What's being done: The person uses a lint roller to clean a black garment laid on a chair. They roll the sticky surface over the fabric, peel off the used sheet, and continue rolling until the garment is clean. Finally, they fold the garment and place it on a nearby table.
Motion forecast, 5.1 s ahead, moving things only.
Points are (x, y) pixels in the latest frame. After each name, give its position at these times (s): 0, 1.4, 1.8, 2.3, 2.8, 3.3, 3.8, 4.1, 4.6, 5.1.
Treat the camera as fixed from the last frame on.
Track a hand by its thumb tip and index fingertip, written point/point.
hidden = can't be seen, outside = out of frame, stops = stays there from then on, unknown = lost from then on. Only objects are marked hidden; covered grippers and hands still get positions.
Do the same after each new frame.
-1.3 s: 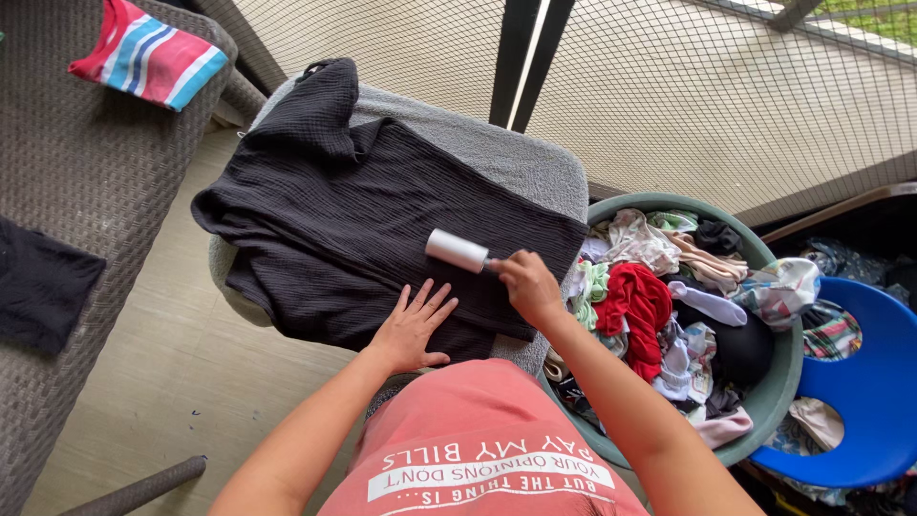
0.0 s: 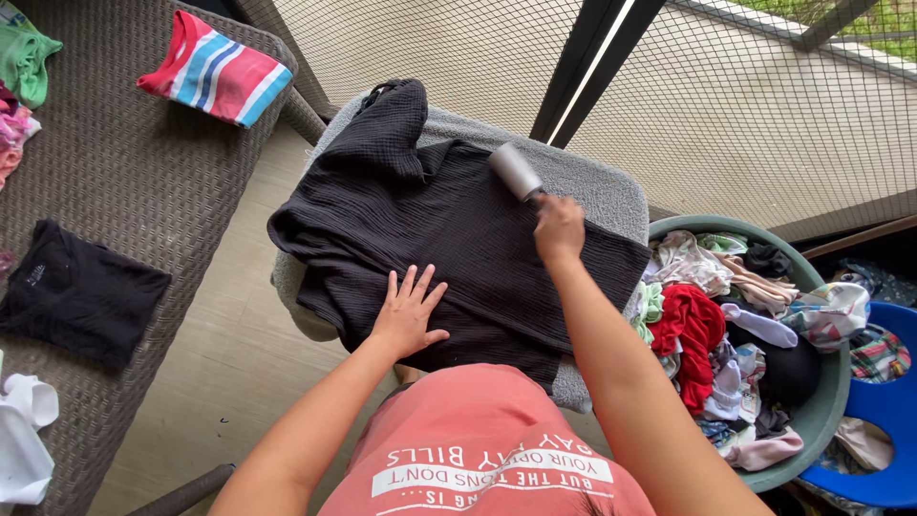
lint roller with grey handle: (523, 181) (685, 253) (511, 239) (493, 295) (477, 271) (481, 225) (525, 192) (467, 224) (433, 250) (436, 213)
left hand: (448, 335)/(444, 281) (430, 282)/(449, 227) (443, 281)/(446, 272) (441, 340)/(440, 334) (416, 337)/(432, 281) (406, 331)/(420, 276) (398, 314)/(420, 276) (398, 301)/(413, 280) (402, 301)/(414, 270) (409, 271)/(397, 233)
right hand: (544, 208)/(540, 200) (672, 281)/(690, 287) (533, 273)/(525, 254) (521, 329)/(513, 310) (507, 308)/(493, 292) (507, 264)/(500, 248) (532, 234)/(532, 221) (491, 259)/(483, 243) (458, 280)/(449, 263) (469, 245)/(459, 232)

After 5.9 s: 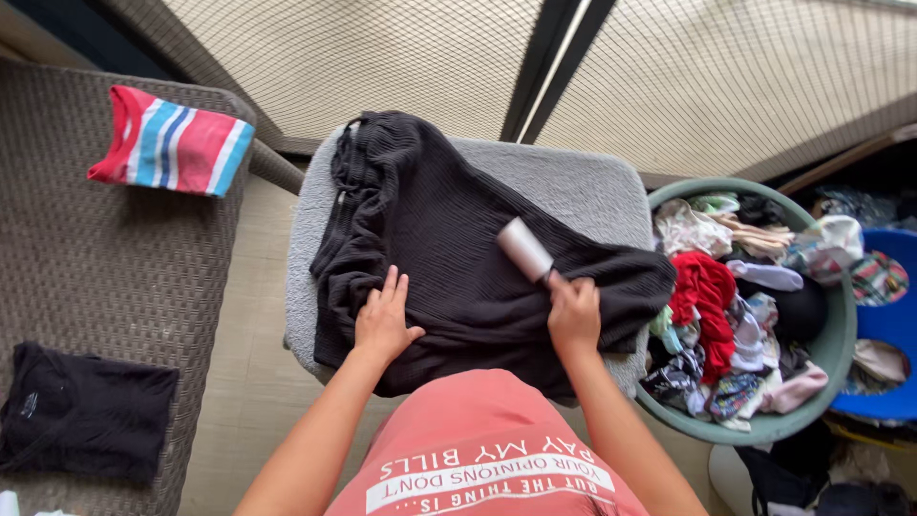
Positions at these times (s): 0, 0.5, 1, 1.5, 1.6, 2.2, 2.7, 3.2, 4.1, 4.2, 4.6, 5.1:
black crinkled drawstring pants: (458, 265) (459, 265) (464, 269) (469, 187) (454, 166) (467, 251) stops
lint roller with grey handle: (533, 261) (667, 293) (615, 292) (739, 100) (741, 86) (516, 262) (643, 154) (646, 187) (498, 262) (522, 221) (548, 204) (654, 202)
left hand: (420, 335)/(402, 274) (449, 297)/(461, 286) (415, 265)/(416, 253) (361, 166)/(321, 121) (348, 170)/(301, 134) (468, 338)/(450, 282) (490, 345)/(479, 286) (492, 343)/(478, 284) (489, 343)/(477, 284) (490, 343)/(478, 284) (492, 343)/(481, 284) (390, 265)/(386, 252)
right hand: (559, 294)/(552, 277) (631, 318)/(643, 327) (588, 333)/(621, 332) (677, 160)/(690, 164) (681, 154)/(696, 160) (541, 303)/(537, 282) (643, 196)/(647, 177) (658, 231)/(657, 208) (544, 282)/(529, 268) (554, 249)/(542, 235) (579, 238)/(577, 241) (639, 244)/(654, 237)

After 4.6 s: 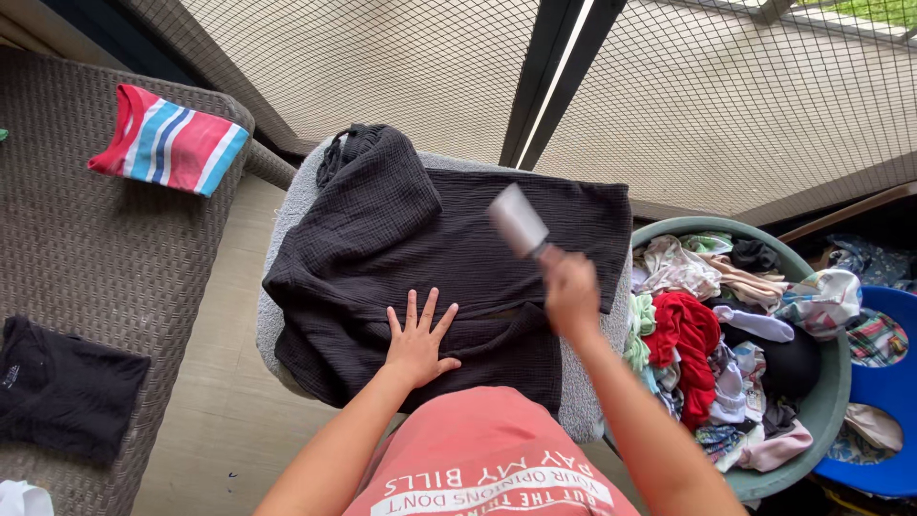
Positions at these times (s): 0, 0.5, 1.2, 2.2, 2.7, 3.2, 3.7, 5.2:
black crinkled drawstring pants: (437, 265) (437, 265) (401, 263) (470, 283) (463, 317) (462, 288) (429, 271) (429, 271)
lint roller with grey handle: (527, 232) (635, 237) (706, 312) (795, 340) (823, 428) (887, 333) (662, 356) (463, 263)
left hand: (460, 366)/(455, 306) (360, 282)/(357, 268) (228, 287)/(242, 283) (385, 264)/(444, 271) (276, 250)/(298, 223) (316, 166)/(281, 165) (285, 311)/(256, 319) (450, 293)/(448, 283)
right hand: (555, 268)/(553, 270) (618, 279)/(633, 272) (640, 329)/(644, 325) (740, 346)/(720, 315) (750, 421)/(756, 412) (838, 293)/(824, 277) (619, 359)/(625, 355) (477, 315)/(483, 273)

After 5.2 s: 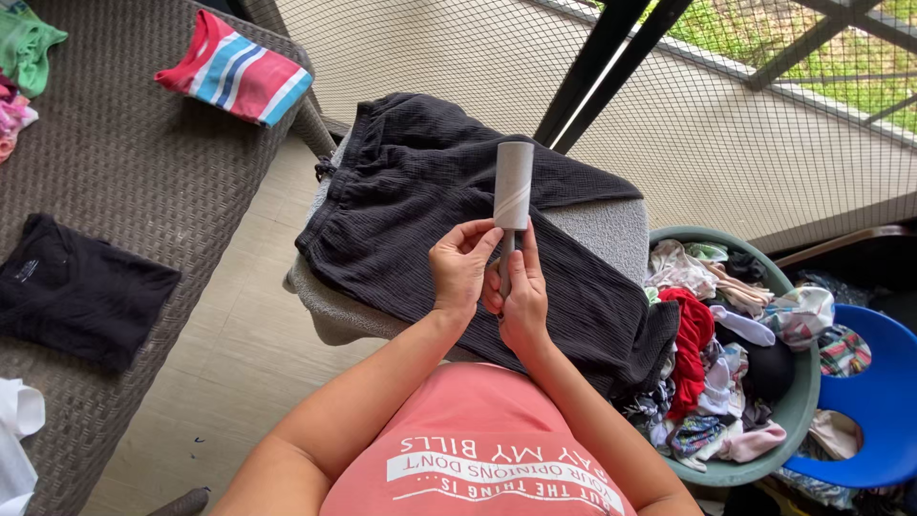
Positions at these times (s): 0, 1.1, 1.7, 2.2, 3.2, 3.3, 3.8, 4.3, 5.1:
lint roller with grey handle: (512, 205) (570, 204) (586, 203) (527, 225) (319, 291) (311, 296) (354, 286) (424, 296) (393, 253)
white sticky lint sheet: (513, 186) (593, 184) (618, 187) (535, 241) (80, 400) (54, 433) (15, 483) (31, 445) (31, 445)
left hand: (496, 231)/(494, 223) (557, 228)/(549, 220) (567, 229)/(562, 217) (491, 250)/(502, 248) (14, 445)/(17, 440) outside (98, 425)/(44, 437) (398, 356)/(411, 301) (378, 348)/(399, 302)
right hand: (519, 253)/(527, 219) (570, 251)/(562, 219) (592, 249)/(581, 214) (545, 266)/(564, 223) (346, 318)/(352, 275) (338, 323)/(343, 279) (377, 313)/(380, 299) (460, 325)/(452, 309) (436, 263)/(417, 255)

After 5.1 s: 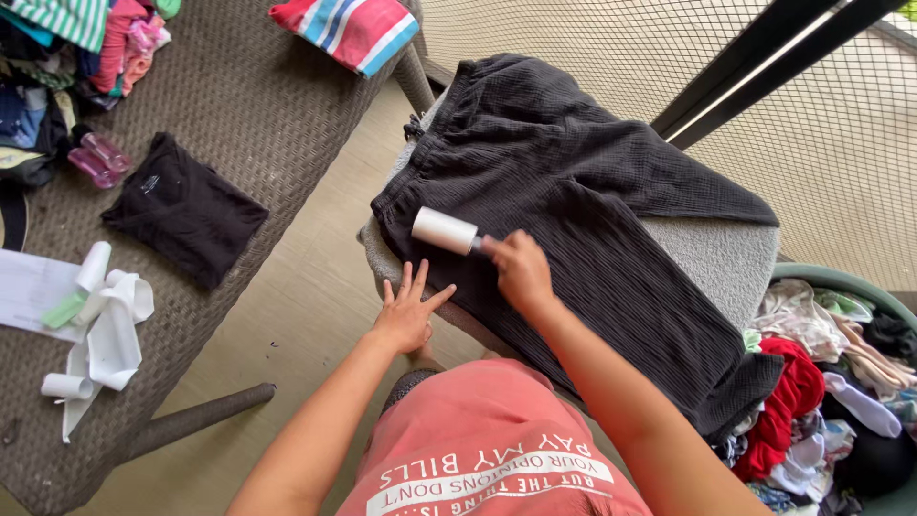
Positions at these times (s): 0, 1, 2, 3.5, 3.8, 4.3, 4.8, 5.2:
lint roller with grey handle: (458, 235) (714, 198) (519, 319) (729, 282) (598, 303) (744, 240) (676, 288) (619, 355)
left hand: (422, 324)/(453, 285) (468, 344)/(498, 318) (480, 362)/(506, 343) (467, 369)/(512, 352) (518, 388)/(548, 367) (506, 386)/(554, 365) (510, 392)/(558, 369) (537, 390)/(572, 382)
right hand: (500, 256)/(482, 243) (694, 249)/(704, 232) (547, 353)/(541, 337) (713, 327)/(733, 318) (610, 354)/(614, 340) (733, 288)/(741, 273) (691, 333)/(692, 317) (639, 406)/(638, 385)

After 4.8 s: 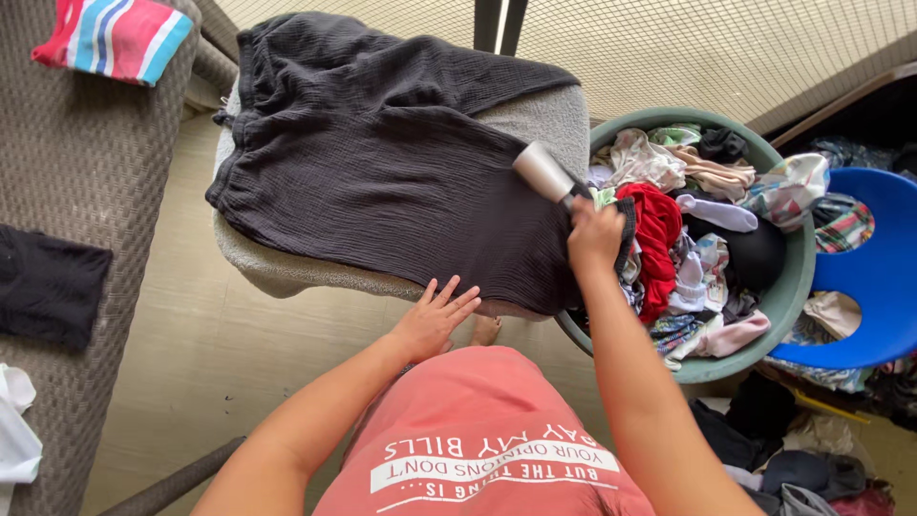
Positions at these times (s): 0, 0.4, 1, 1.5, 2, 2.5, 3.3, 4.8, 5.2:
black crinkled drawstring pants: (394, 155) (394, 155) (394, 155) (385, 169) (388, 177) (393, 157) stops
lint roller with grey handle: (555, 182) (522, 261) (638, 129) (552, 139) (582, 135) (486, 75) (523, 113) (517, 253) (612, 150)
left hand: (445, 340)/(478, 299) (469, 326)/(495, 305) (457, 288)/(461, 296) (437, 285)/(445, 301) (431, 285)/(438, 299) (323, 230)/(333, 229) (398, 319)/(408, 260) (485, 331)/(499, 284) (497, 315)/(493, 292)
right hand: (582, 217)/(578, 203) (556, 298)/(547, 280) (616, 171)/(643, 158) (544, 184)/(559, 178) (561, 181)/(573, 184) (472, 126)/(480, 114) (532, 159)/(529, 137) (553, 289)/(542, 275) (620, 190)/(626, 175)

